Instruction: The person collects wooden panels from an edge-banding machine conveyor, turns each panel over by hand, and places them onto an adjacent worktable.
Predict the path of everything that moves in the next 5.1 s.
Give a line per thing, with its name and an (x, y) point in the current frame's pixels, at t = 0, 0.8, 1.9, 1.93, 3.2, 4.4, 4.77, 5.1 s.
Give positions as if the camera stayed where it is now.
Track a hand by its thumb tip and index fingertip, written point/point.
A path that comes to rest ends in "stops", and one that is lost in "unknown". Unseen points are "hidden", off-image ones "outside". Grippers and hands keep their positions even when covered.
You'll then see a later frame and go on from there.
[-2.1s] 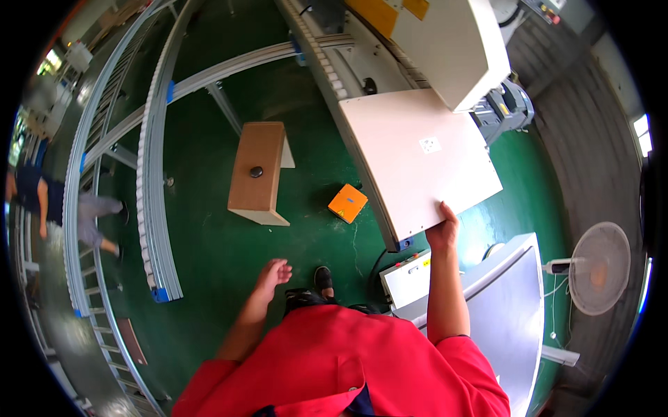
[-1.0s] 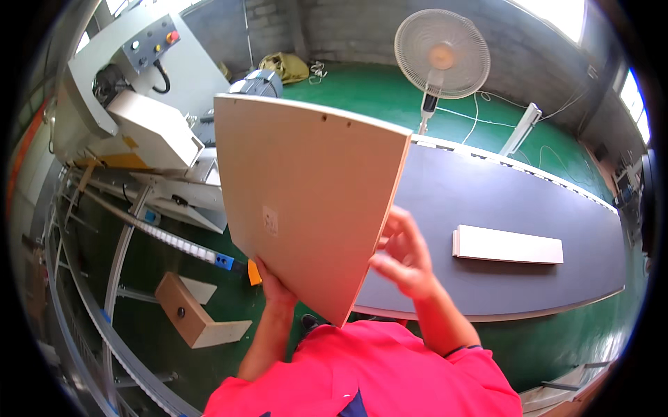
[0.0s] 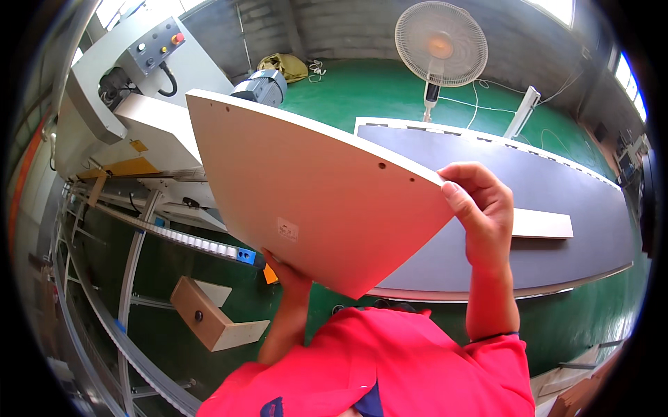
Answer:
square beige wooden panel with label: (303, 203) (317, 194) (367, 216) (368, 218) (393, 207) (445, 195) stops
square beige wooden panel with label: (97, 188) (97, 188) (97, 188) (97, 188) (97, 188) (97, 188) (112, 226) (96, 229)
left hand: (261, 247)/(285, 223) (248, 245)/(265, 225) (294, 198)/(306, 205) (297, 197)/(308, 204) (343, 196)/(332, 191) (212, 286)/(220, 286) (198, 265)/(208, 266) (206, 261)/(218, 259)
right hand: (445, 184)/(441, 174) (404, 135)/(407, 138) (437, 174)/(434, 171) (436, 179)/(434, 176) (437, 214)/(450, 199) (286, 200)/(285, 198) (235, 196)/(235, 202) (270, 206)/(268, 206)

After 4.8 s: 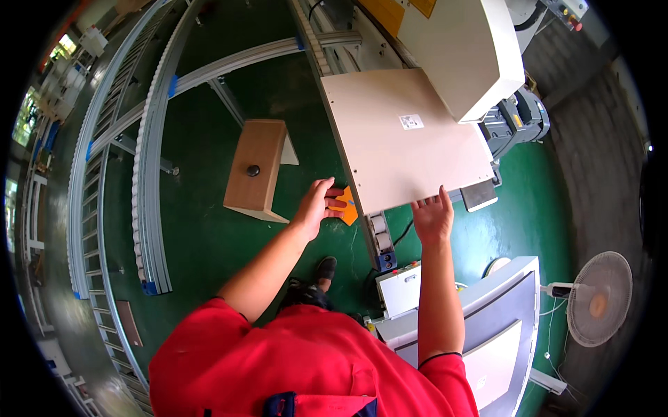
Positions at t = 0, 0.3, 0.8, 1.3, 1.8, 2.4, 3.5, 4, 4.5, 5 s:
square beige wooden panel with label: (405, 136) (420, 174) (475, 344) (424, 375) (253, 406) (199, 396) (285, 412) outside (481, 406) (482, 403)
left hand: (331, 178)/(335, 183) (346, 192)/(355, 199) (370, 277)/(383, 270) (281, 306)/(324, 292) (217, 319)/(246, 304) (192, 319)/(217, 298) (210, 313)/(244, 299) (423, 327)/(430, 327) (485, 330)/(475, 316) (475, 323)/(469, 308)
right hand: (442, 187)/(428, 179) (445, 236)/(440, 225) (438, 344)/(443, 326) (430, 399)/(445, 379) (422, 385)/(422, 376) (287, 407)/(297, 391) (389, 394)/(390, 387) (448, 407)/(451, 403) (454, 409)/(457, 408) (433, 414)/(449, 414)

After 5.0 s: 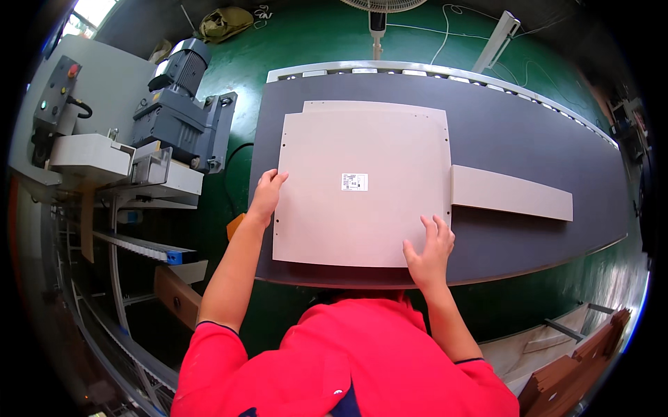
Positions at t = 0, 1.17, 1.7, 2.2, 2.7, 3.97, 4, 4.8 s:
square beige wooden panel with label: (360, 188) (306, 188) stops
long rectangular beige wooden panel: (88, 224) (88, 224) (88, 224) (134, 230) (154, 237) (250, 241) (254, 238) (303, 162)
left hand: (280, 170)/(279, 169) (271, 205)/(269, 193) (147, 300)/(158, 294) (133, 282)/(139, 271) (161, 290)/(167, 277) (186, 318)/(197, 285) (187, 316)/(198, 282) (190, 248)/(190, 223)
right hand: (406, 244)/(424, 218) (404, 224)/(395, 194) (197, 238)/(187, 228) (180, 220)/(184, 212) (180, 210)/(186, 204) (453, 106)/(429, 120) (449, 113)/(432, 127) (521, 168)/(497, 178)

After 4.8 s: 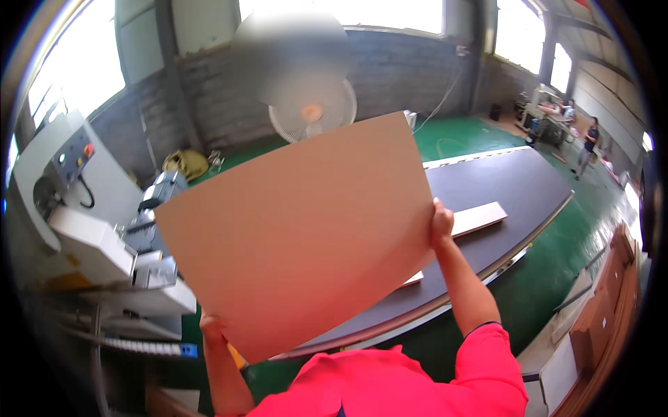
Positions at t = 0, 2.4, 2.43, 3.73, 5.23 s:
long rectangular beige wooden panel: (308, 235) (322, 290) (323, 288) (341, 257) (354, 248)
left hand: (220, 319)/(220, 297) (256, 291)/(271, 280) (255, 289)/(271, 277) (283, 223)/(285, 223) (327, 246)/(304, 230)
right hand: (437, 198)/(428, 214) (466, 294)/(446, 281) (466, 296)/(447, 282) (399, 310)/(392, 299) (434, 249)/(441, 237)

